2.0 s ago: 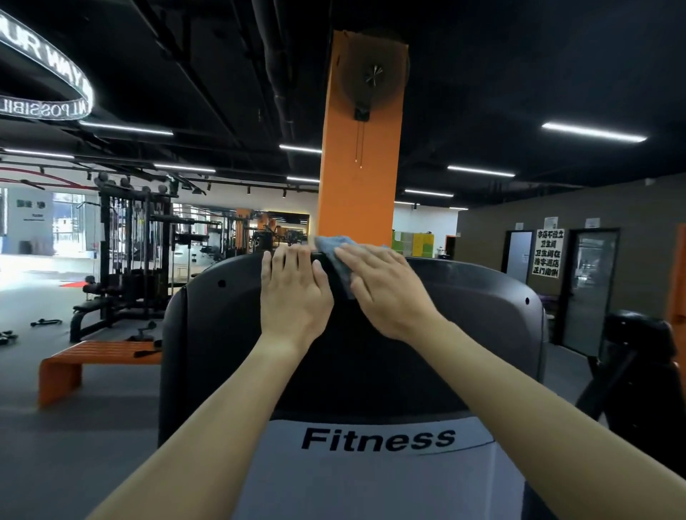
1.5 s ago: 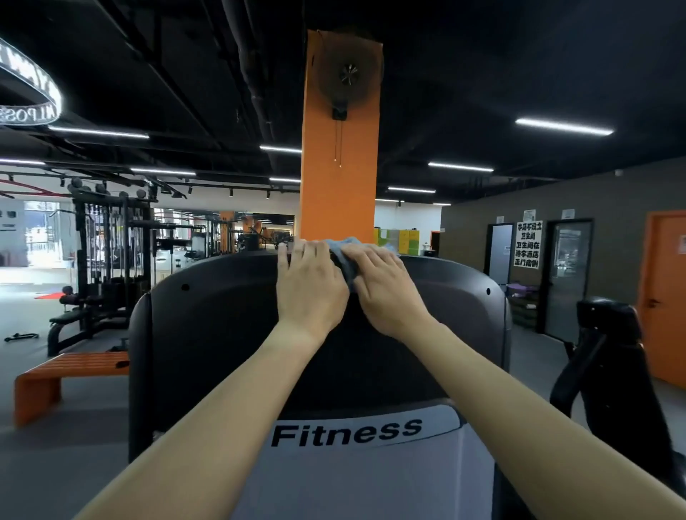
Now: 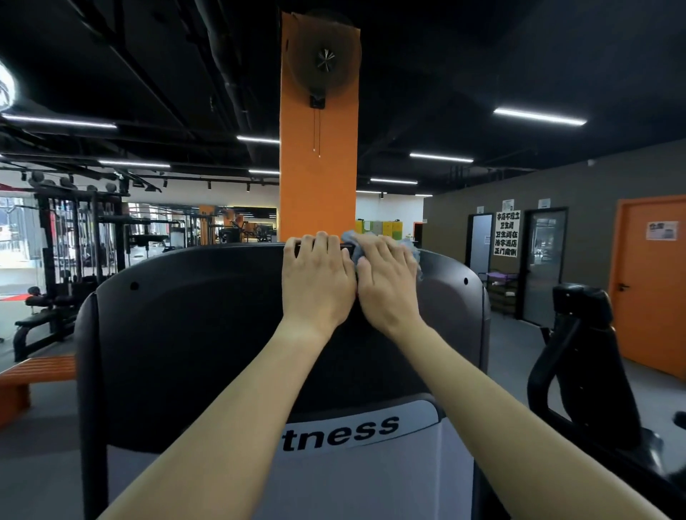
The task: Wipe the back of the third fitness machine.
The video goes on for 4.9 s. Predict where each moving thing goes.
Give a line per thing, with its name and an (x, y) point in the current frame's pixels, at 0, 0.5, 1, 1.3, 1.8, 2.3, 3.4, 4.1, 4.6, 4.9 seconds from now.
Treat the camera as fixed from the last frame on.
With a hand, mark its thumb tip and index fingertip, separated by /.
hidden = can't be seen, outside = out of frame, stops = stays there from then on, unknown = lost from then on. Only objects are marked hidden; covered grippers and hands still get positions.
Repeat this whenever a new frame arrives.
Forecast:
blue cleaning cloth: (382, 249) (398, 257) (377, 244) (400, 241) (391, 243) (437, 257) (458, 259) (387, 252) (369, 248) (366, 241)
left hand: (340, 251)/(330, 255) (342, 250)/(331, 252) (342, 249)/(333, 254) (341, 249)/(333, 251) (341, 249)/(335, 249) (378, 262)/(368, 247) (410, 258)/(401, 248) (368, 265)/(348, 251) (325, 248)/(320, 242) (362, 243)/(358, 241)
right hand: (366, 260)/(351, 242) (374, 276)/(381, 238) (361, 250)/(349, 235) (400, 238)/(386, 251) (394, 235)/(380, 252) (427, 266)/(422, 240) (448, 267)/(437, 244) (356, 268)/(346, 236) (349, 265)/(339, 241) (369, 235)/(362, 253)

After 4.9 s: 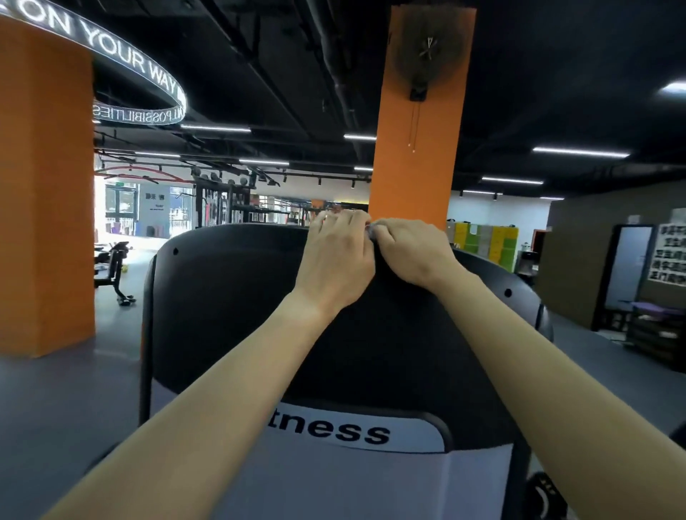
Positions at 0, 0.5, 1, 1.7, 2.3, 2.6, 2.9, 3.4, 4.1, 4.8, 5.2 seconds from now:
blue cleaning cloth: (378, 231) (460, 249) (522, 284) (499, 265) (496, 255) (518, 265) (511, 277) (515, 280) (525, 300) (512, 265) (538, 280)
left hand: (364, 230)/(366, 228) (431, 249)/(432, 235) (467, 290)/(461, 252) (462, 287)/(449, 260) (460, 286)/(451, 260) (461, 288)/(454, 260) (461, 289)/(454, 260) (462, 298)/(457, 257) (459, 297)/(456, 256) (499, 302)/(498, 265) (507, 292)/(507, 262)
right hand: (381, 224)/(376, 243) (454, 252)/(438, 245) (503, 303)/(508, 268) (492, 274)/(475, 249) (506, 259)/(488, 269) (514, 269)/(485, 263) (501, 300)/(500, 263) (503, 299)/(504, 263) (503, 328)/(510, 295) (516, 282)/(502, 266) (539, 285)/(538, 305)

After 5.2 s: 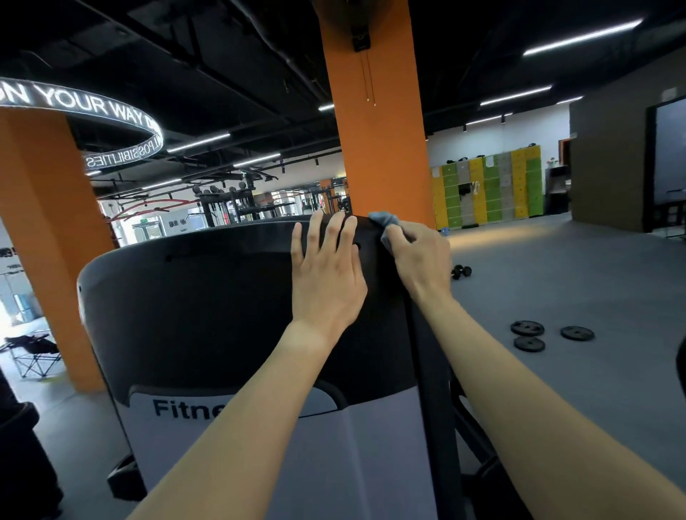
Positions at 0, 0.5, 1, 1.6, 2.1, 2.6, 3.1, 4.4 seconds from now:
blue cleaning cloth: (388, 225) (386, 224) (393, 239) (395, 264) (393, 263) (403, 263) (405, 230) (427, 259)
left hand: (349, 248)/(348, 217) (353, 247)/(347, 219) (346, 251)/(347, 219) (340, 257)/(346, 218) (339, 257)/(344, 220) (344, 261)/(345, 219) (389, 264)/(389, 231) (388, 265)/(388, 234)
right hand: (393, 229)/(391, 251) (385, 225)/(371, 233) (381, 253)/(384, 222) (378, 290)/(383, 252) (366, 280)/(386, 244) (383, 278)/(406, 248) (414, 229)/(395, 235) (414, 265)/(421, 243)

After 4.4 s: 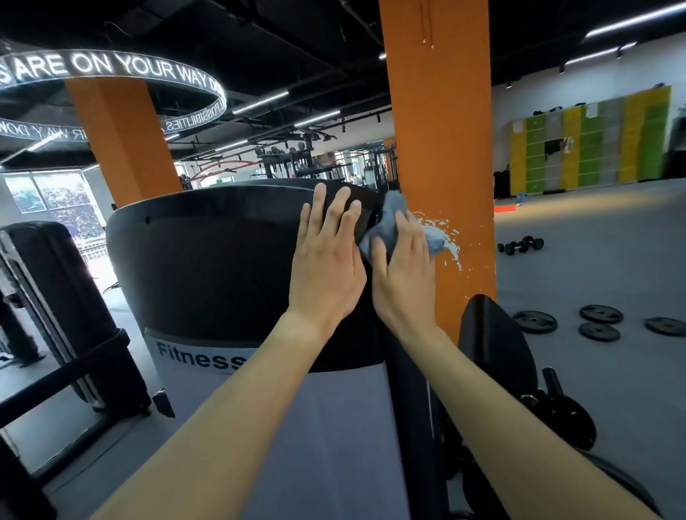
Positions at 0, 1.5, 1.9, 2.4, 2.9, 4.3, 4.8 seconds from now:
blue cleaning cloth: (399, 231) (380, 274) (395, 277) (413, 250) (428, 279) (398, 316) (395, 304)
left hand: (345, 236)/(350, 201) (313, 308)/(316, 262) (335, 304)/(345, 266) (372, 286)/(375, 249) (371, 285)/(374, 247) (348, 306)/(357, 258) (344, 329)/(347, 280)
right hand: (379, 237)/(398, 212) (357, 296)/(370, 255) (374, 295)/(394, 256) (410, 253)/(419, 231) (423, 270)/(414, 268) (379, 323)/(412, 286) (377, 310)/(414, 277)

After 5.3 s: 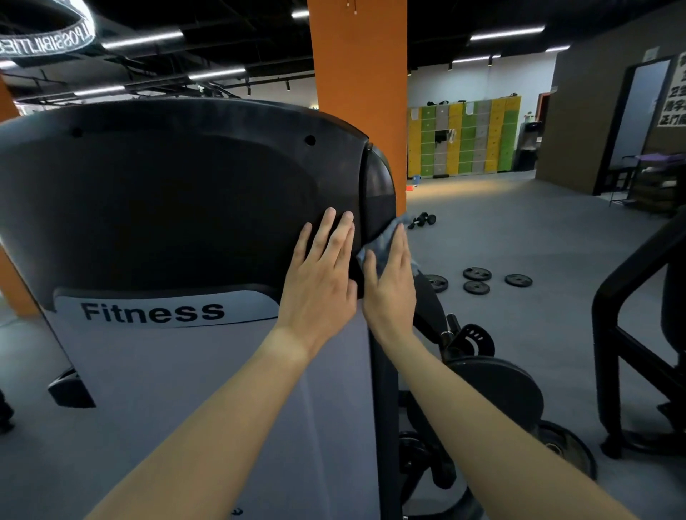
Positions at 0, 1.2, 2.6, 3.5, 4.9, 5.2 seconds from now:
blue cleaning cloth: (386, 246) (398, 218) (390, 255) (344, 254) (395, 267) (397, 320)
left hand: (343, 271)/(344, 219) (374, 248)/(381, 216) (333, 279)/(349, 238) (296, 283)/(300, 241) (381, 293)/(369, 280) (383, 296)/(363, 293)
right hand: (368, 247)/(402, 220) (402, 213)/(379, 214) (370, 251)/(406, 229) (322, 285)/(325, 246) (400, 259)/(382, 253) (404, 315)/(379, 320)

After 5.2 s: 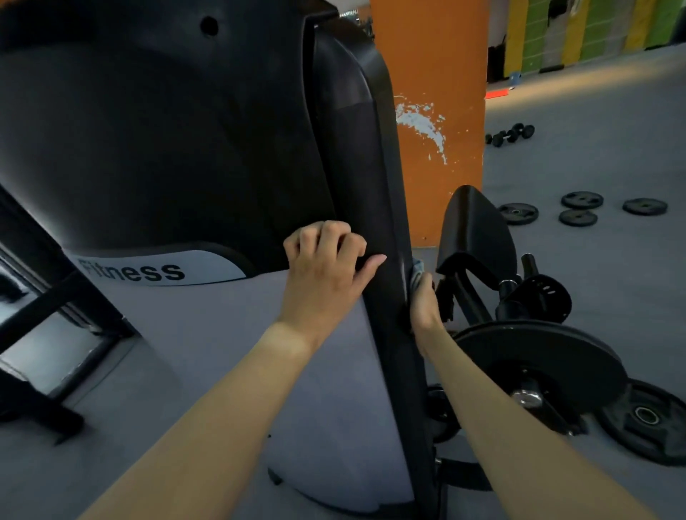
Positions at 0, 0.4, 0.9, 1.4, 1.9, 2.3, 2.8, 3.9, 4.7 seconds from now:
blue cleaning cloth: (417, 276) (412, 253) (410, 270) (406, 260) (401, 236) (398, 241) (399, 282) (395, 278) (399, 308)
left hand: (375, 252)/(348, 249) (374, 252)/(348, 250) (373, 252)/(351, 252) (373, 250)/(350, 249) (358, 254)/(352, 249) (353, 270)/(353, 252) (340, 287)/(342, 267) (349, 287)/(343, 268) (337, 301)/(339, 284)
right hand: (424, 271)/(396, 274) (416, 241)/(415, 220) (411, 273)/(419, 245) (394, 260)/(413, 231) (381, 244)/(409, 211) (378, 242)/(413, 217) (380, 280)/(418, 257) (376, 278)/(418, 253) (370, 316)/(417, 280)

